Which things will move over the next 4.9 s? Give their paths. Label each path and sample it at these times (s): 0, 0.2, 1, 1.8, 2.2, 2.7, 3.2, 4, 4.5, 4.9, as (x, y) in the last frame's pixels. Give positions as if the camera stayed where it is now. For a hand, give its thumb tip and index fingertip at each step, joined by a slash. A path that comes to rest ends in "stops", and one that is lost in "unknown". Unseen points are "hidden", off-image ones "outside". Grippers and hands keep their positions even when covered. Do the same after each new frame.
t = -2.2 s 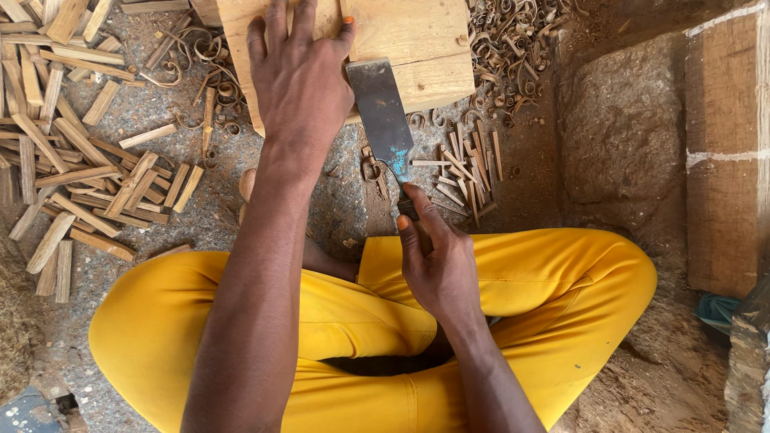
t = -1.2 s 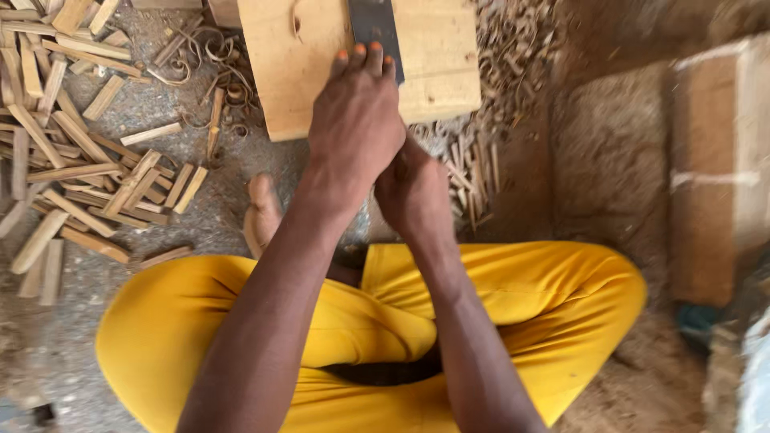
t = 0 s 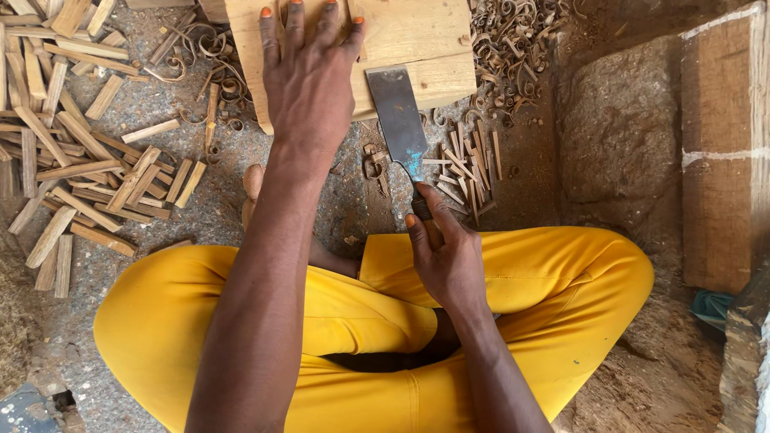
wide flat chisel with blue paint mark: (410, 156) (402, 154) (397, 147) (402, 145) (388, 144) (370, 79) (428, 76) (405, 152) (399, 150) (399, 150)
thin tapered wooden stick: (355, 32) (353, 31) (353, 26) (347, 24) (348, 10) (348, 10) (348, 10) (356, 28) stops
left hand: (325, 69)/(359, 27) (326, 75)/(360, 28) (338, 64)/(357, 25) (336, 65)/(352, 27) (426, 136)/(466, 109) (422, 69)/(438, 82) (404, 80)/(442, 51) (337, 80)/(353, 44) (342, 72)/(351, 44) (346, 70)/(350, 46)
right hand: (410, 219)/(421, 185) (405, 217)/(415, 184) (404, 211)/(412, 177) (412, 202)/(418, 171) (400, 209)/(402, 184) (376, 143)/(377, 123) (410, 164)/(427, 125) (409, 219)/(417, 182) (401, 217)/(410, 180) (400, 217)/(409, 180)

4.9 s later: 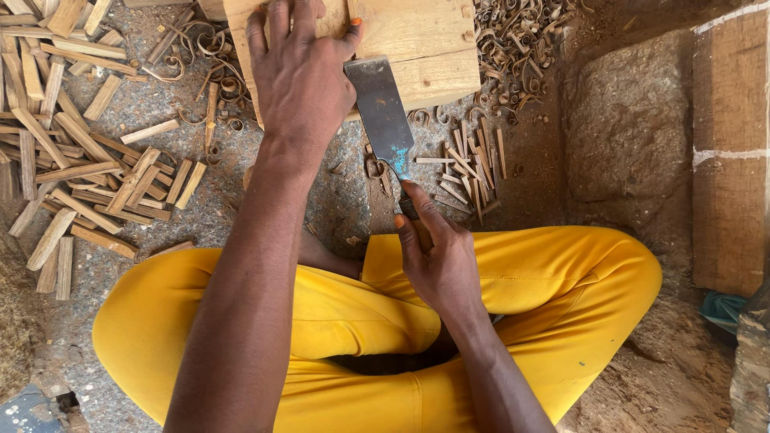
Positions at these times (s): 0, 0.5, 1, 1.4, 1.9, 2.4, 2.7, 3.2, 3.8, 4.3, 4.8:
wide flat chisel with blue paint mark: (397, 152) (403, 145) (403, 151) (402, 149) (402, 149) (405, 146) (404, 146) (402, 145) (390, 143) (380, 111) (366, 53)
left hand: (342, 67)/(346, 42) (340, 61)/(344, 35) (341, 71)/(347, 36) (341, 63)/(347, 33) (340, 62)/(347, 34) (339, 61)/(346, 33) (339, 62)/(346, 35) (334, 54)/(342, 40) (462, 154)/(481, 164) (449, 94)/(454, 114) (447, 28)/(454, 51)
right hand: (399, 221)/(408, 182) (409, 206)/(414, 179) (410, 211)/(416, 183) (409, 209)/(415, 181) (409, 209)/(415, 181) (413, 206)/(417, 177) (413, 204)/(418, 176) (414, 202)/(418, 171) (398, 213)/(404, 194) (378, 174)/(387, 140) (372, 134)/(378, 100)

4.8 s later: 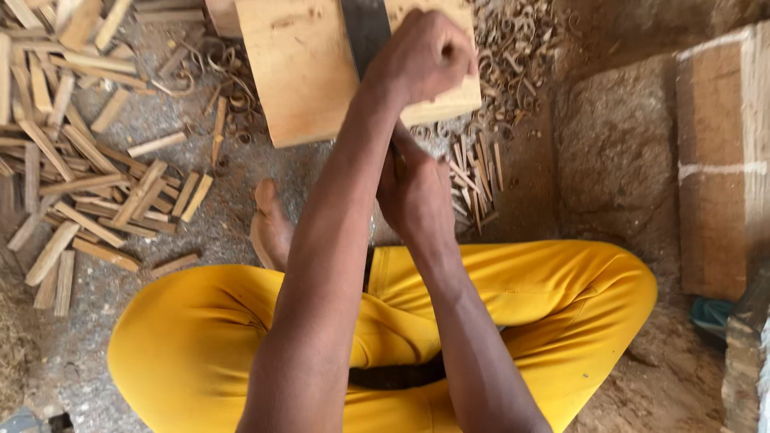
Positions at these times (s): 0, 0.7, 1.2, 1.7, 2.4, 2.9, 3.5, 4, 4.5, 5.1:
wide flat chisel with blue paint mark: (380, 75) (455, 141) (437, 145) (432, 162) (413, 167) (411, 168) (410, 167) (411, 167) (416, 162) (409, 163)
left hand: (453, 53)/(459, 74) (372, 94)/(370, 57) (361, 91)/(359, 66) (363, 88)/(363, 69) (348, 98)/(362, 66) (352, 91)/(361, 63) (353, 91)/(360, 64) (353, 92)/(361, 64) (354, 92)/(360, 65) (360, 86)/(376, 62)
right hand: (387, 149)/(392, 117) (450, 194)/(460, 163) (432, 211)/(450, 169) (431, 223)/(440, 186) (420, 231)/(427, 197) (417, 230)/(423, 196) (418, 229)/(425, 195) (419, 229)/(427, 195) (428, 220)/(432, 188) (417, 222)/(417, 193)

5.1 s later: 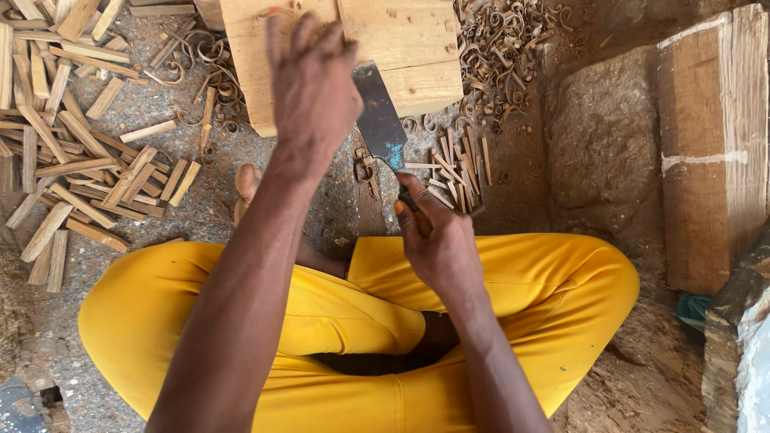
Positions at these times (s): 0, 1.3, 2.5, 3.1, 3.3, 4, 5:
wide flat chisel with blue paint mark: (392, 149) (385, 77) (424, 144) (421, 141) (421, 140) stops
thin tapered wooden stick: (342, 24) (342, 24) (364, 42) (375, 42) (373, 42) (328, 4) (359, 38)
left hand: (347, 74)/(362, 50) (374, 68)/(393, 56) (359, 17)/(353, 3) (370, 22)/outside (363, 24)/outside outside/(326, 2) (365, 70)/(358, 40)
right hand: (400, 209)/(401, 180) (389, 146)/(391, 123) (424, 206)/(430, 166) (416, 200)/(425, 161) (417, 198)/(425, 159) (418, 198)/(427, 159) (422, 195)/(435, 161)

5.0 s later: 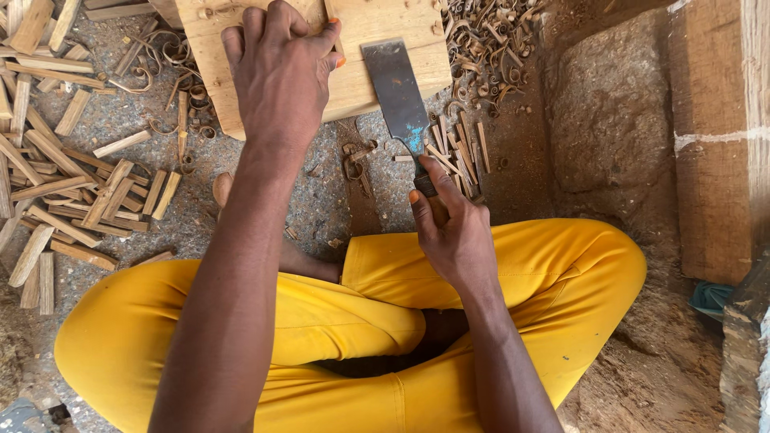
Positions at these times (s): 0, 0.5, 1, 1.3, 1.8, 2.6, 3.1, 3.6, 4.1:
wide flat chisel with blue paint mark: (413, 132) (406, 139) (394, 142) (393, 140) (386, 116) (391, 147) (382, 144) stops
left hand: (343, 61)/(333, 29) (309, 56)/(328, 40) (315, 60)/(328, 35) (322, 64)/(328, 33) (327, 71)/(330, 25) (309, 74)/(332, 25) (318, 67)/(333, 22) (322, 71)/(332, 21) (319, 65)/(334, 20)
right hand: (413, 195)/(425, 157) (413, 202)/(421, 166) (405, 205)/(409, 169) (401, 202)/(405, 166) (401, 183)/(402, 146) (402, 207)/(404, 169) (395, 206)/(398, 171) (396, 206)/(399, 171) (390, 202)/(389, 166)

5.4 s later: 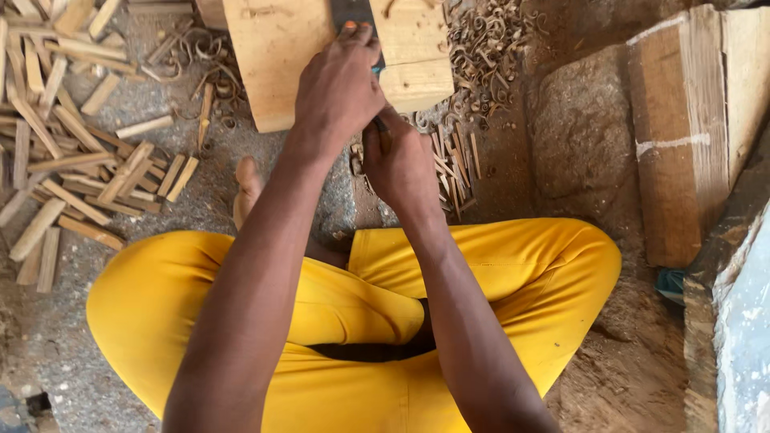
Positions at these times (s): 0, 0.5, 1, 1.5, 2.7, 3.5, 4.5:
wide flat chisel with blue paint mark: (371, 67) (418, 142) (410, 141) (395, 118) (428, 143) (421, 132) (420, 130)
thin tapered wooden stick: hidden (353, 42) (361, 44) (357, 34) (371, 44) (414, 46) (415, 55)
left hand: (367, 71)/(374, 37) (326, 60)/(345, 27) (332, 67)/(352, 44) (340, 72)/(356, 36) (354, 43)/(365, 38) (416, 51)/outside (406, 43)/(418, 6)
right hand: (375, 125)/(376, 101) (420, 194)/(428, 167) (413, 195)/(420, 166) (400, 173)/(401, 142) (429, 195)/(436, 168) (406, 197)/(426, 145) (406, 196)/(426, 146)

